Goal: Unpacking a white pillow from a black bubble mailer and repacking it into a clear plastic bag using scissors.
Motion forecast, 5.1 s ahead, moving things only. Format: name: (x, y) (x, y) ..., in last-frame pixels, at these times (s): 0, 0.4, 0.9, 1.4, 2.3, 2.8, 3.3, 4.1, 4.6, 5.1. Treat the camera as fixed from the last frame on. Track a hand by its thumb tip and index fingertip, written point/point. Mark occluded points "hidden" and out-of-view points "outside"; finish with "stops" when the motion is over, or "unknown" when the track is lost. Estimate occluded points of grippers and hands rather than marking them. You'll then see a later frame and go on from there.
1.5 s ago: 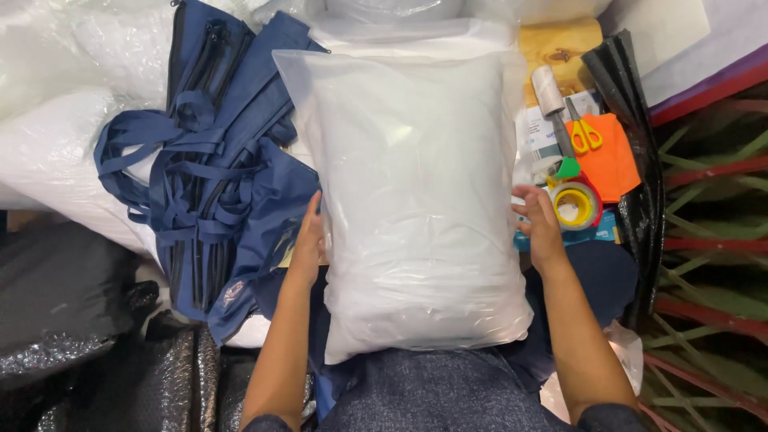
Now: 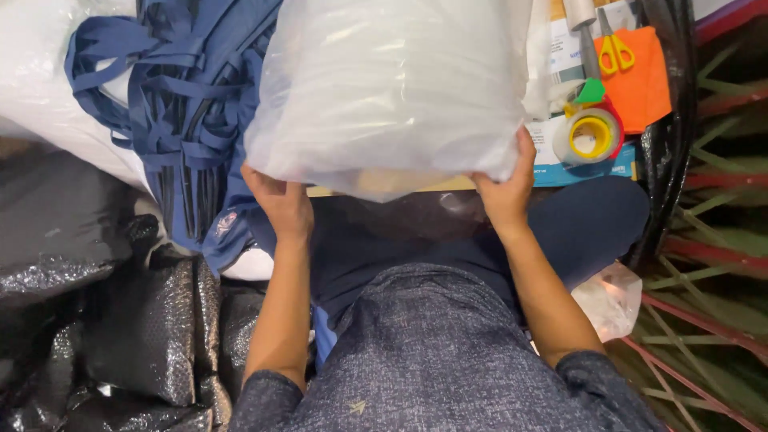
white pillow in clear plastic bag: (394, 74) (395, 92) (407, 84) (405, 85) (407, 92) (406, 89) (413, 91) (419, 94) (406, 114) (404, 126)
left hand: (293, 166)/(268, 153) (285, 229)/(276, 226) (312, 200)/(283, 165) (321, 186)/(305, 163) (351, 215)/(326, 188) (363, 230)/(328, 200) (369, 228)/(323, 179) (396, 220)/(390, 160) (314, 233)/(300, 214) (310, 265)/(304, 258)
right hand: (464, 172)/(523, 128) (488, 226)/(502, 185) (491, 191)/(512, 168) (474, 158)/(512, 130) (486, 201)/(533, 152) (472, 208)/(530, 157) (486, 203)/(524, 151) (468, 198)/(526, 145) (501, 223)/(539, 175) (501, 244)/(535, 199)

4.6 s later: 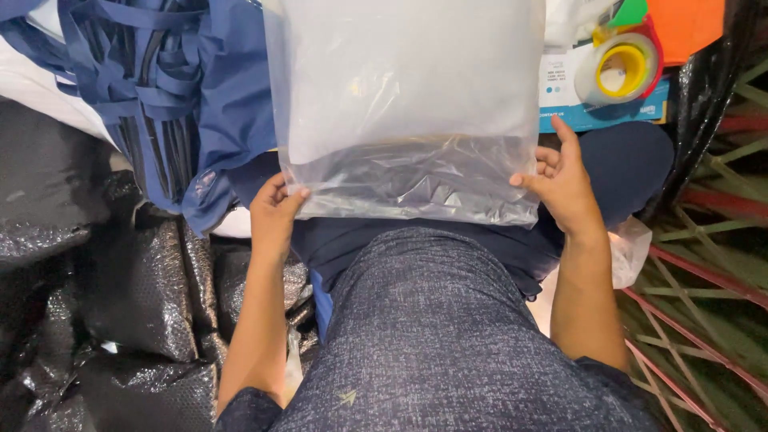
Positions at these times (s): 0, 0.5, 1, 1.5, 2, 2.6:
white pillow in clear plastic bag: (408, 48) (406, 63) (401, 71) (392, 77) (392, 68) (406, 70)
left hand: (308, 190)/(292, 169) (306, 225)/(299, 216) (310, 229)/(276, 215) (280, 230)/(265, 226) (272, 260)/(274, 241) (297, 265)/(293, 243)
right hand: (513, 177)/(560, 120) (512, 200)/(554, 149) (504, 226)/(541, 172) (557, 199)/(560, 172) (563, 227)/(542, 189) (550, 237)/(540, 205)

